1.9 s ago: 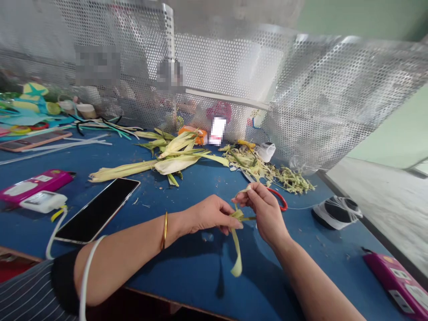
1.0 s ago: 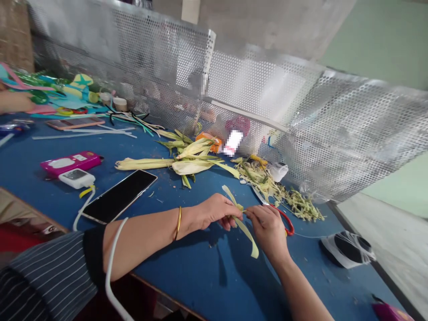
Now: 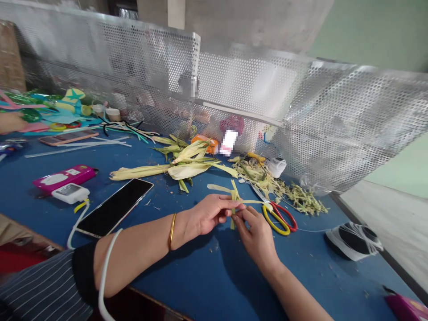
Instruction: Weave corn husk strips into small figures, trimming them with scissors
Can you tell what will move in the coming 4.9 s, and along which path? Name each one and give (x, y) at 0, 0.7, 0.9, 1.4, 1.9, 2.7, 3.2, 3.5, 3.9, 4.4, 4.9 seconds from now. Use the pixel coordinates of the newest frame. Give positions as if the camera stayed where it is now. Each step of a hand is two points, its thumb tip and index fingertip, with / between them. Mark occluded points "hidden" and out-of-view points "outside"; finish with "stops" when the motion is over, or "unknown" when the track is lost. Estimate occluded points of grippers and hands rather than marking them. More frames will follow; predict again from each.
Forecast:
knotted corn husk strips: (235, 198) (232, 202) (233, 200) (235, 206) (241, 218) (244, 222) (245, 234) (246, 238) (249, 239) (238, 211) (238, 207)
left hand: (245, 204)/(242, 206) (244, 199)/(239, 206) (244, 197)/(240, 204) (246, 206)/(239, 209) (251, 220)/(243, 228) (248, 219)/(244, 228) (257, 236)/(243, 245) (255, 242)/(243, 250) (259, 237)/(247, 249) (246, 209)/(239, 216) (240, 201)/(240, 211)
right hand: (236, 215)/(237, 225) (225, 237)/(232, 252) (241, 219)/(239, 214) (245, 211)/(247, 226) (245, 207)/(248, 221) (271, 197)/(273, 203) (241, 213)/(246, 224) (243, 210)/(246, 218) (250, 206)/(252, 216) (242, 216)/(249, 232) (241, 215)/(245, 232)

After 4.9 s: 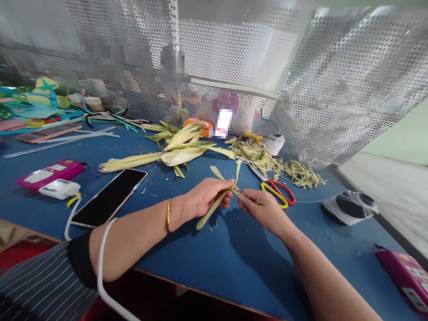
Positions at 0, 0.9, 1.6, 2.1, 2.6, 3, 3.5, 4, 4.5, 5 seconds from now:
left hand: (235, 181)/(236, 190) (244, 189)/(243, 199) (240, 187)/(238, 186) (239, 183)/(236, 186) (239, 184)/(234, 188) (235, 180)/(235, 187) (237, 184)/(236, 188) stops
right hand: (237, 194)/(242, 210) (256, 180)/(253, 185) (233, 204)/(230, 211) (238, 190)/(241, 181) (238, 192)/(243, 206) (243, 189)/(245, 203) stops

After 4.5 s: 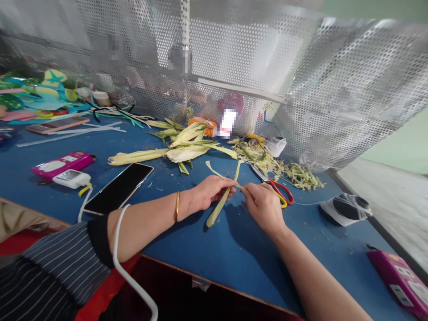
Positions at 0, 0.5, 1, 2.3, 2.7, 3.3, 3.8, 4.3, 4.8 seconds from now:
knotted corn husk strips: (234, 183) (234, 183) (234, 184) (228, 182) (228, 180) (224, 180) (220, 176) (219, 176) (223, 187)
left hand: (240, 183)/(238, 186) (239, 182)/(238, 186) (239, 182)/(236, 188) (237, 182)/(233, 187) (231, 174)/(231, 181) (232, 179)/(227, 182) (230, 173)/(224, 176) (222, 166)/(223, 177) (228, 179)/(227, 191)
right hand: (243, 188)/(246, 200) (243, 188)/(245, 200) (242, 187)/(245, 199) (237, 188)/(239, 201) (238, 190)/(238, 197) (237, 192)/(238, 201) (234, 194)/(234, 205) (223, 183)/(222, 197) (228, 178)/(225, 185)

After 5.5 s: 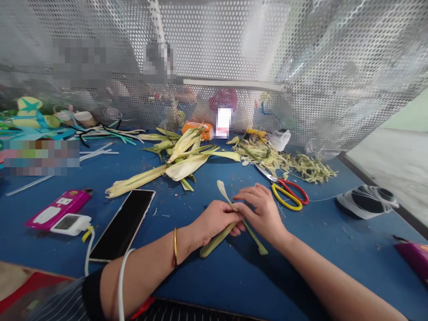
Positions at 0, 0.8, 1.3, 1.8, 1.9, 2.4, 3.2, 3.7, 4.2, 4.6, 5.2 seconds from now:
knotted corn husk strips: (237, 212) (232, 194) (230, 197) (238, 185) (245, 179) (233, 189) (227, 194) (245, 231) (230, 203) stops
left hand: (244, 218)/(246, 225) (238, 198)/(238, 197) (239, 199)/(237, 199) (203, 164)/(233, 183) (207, 166)/(232, 183) (225, 176)/(230, 186) (233, 189)/(232, 195) (256, 230)/(251, 243) (234, 194)/(238, 203) (238, 200)/(239, 200) (242, 204)/(241, 205)
right hand: (236, 200)/(234, 201) (234, 215)/(223, 211) (234, 221)/(228, 226) (247, 202)/(246, 207) (252, 198)/(252, 202) (243, 205)/(241, 209) (237, 259)/(229, 220) (239, 206)/(241, 212) (238, 216)/(232, 218) (240, 211)/(235, 206) (229, 225)/(222, 226)

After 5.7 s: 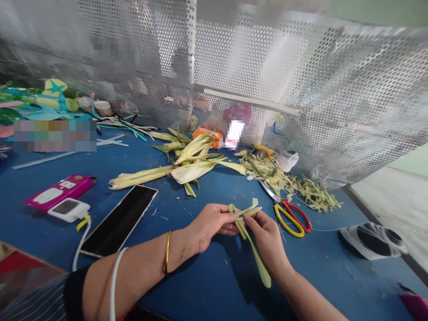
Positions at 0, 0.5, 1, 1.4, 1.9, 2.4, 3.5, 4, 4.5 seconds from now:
knotted corn husk strips: (239, 217) (231, 208) (242, 218) (241, 220) (233, 208) (238, 215) (243, 230) (242, 234) (248, 244)
left hand: (247, 216)/(246, 218) (236, 206)/(234, 205) (242, 224)/(246, 227) (248, 230)/(245, 226) (236, 207)/(235, 210) (235, 215)/(232, 210) (238, 229)/(235, 226) (242, 236)/(236, 224) (250, 252)/(244, 258)
right hand: (244, 211)/(241, 219) (240, 224)/(234, 216) (250, 213)/(246, 217) (244, 212)/(251, 227) (254, 215)/(245, 213) (252, 221)/(246, 219) (240, 225)/(249, 234) (240, 220)/(242, 232) (246, 213)/(252, 229)

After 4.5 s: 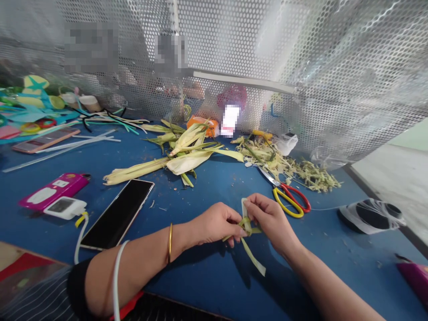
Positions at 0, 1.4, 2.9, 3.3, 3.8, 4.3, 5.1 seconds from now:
knotted corn husk strips: (246, 228) (238, 210) (233, 203) (232, 199) (233, 199) (238, 209) (241, 224)
left hand: (248, 236)/(242, 241) (246, 217)/(243, 224) (241, 205)/(238, 204) (240, 193)/(238, 202) (243, 200)/(233, 207) (249, 205)/(236, 219) (249, 227)/(236, 238)
right hand: (243, 199)/(250, 214) (245, 199)/(247, 210) (231, 243)/(220, 243) (243, 205)/(242, 205) (245, 207)/(247, 221) (245, 197)/(243, 204) (235, 209)/(242, 222)

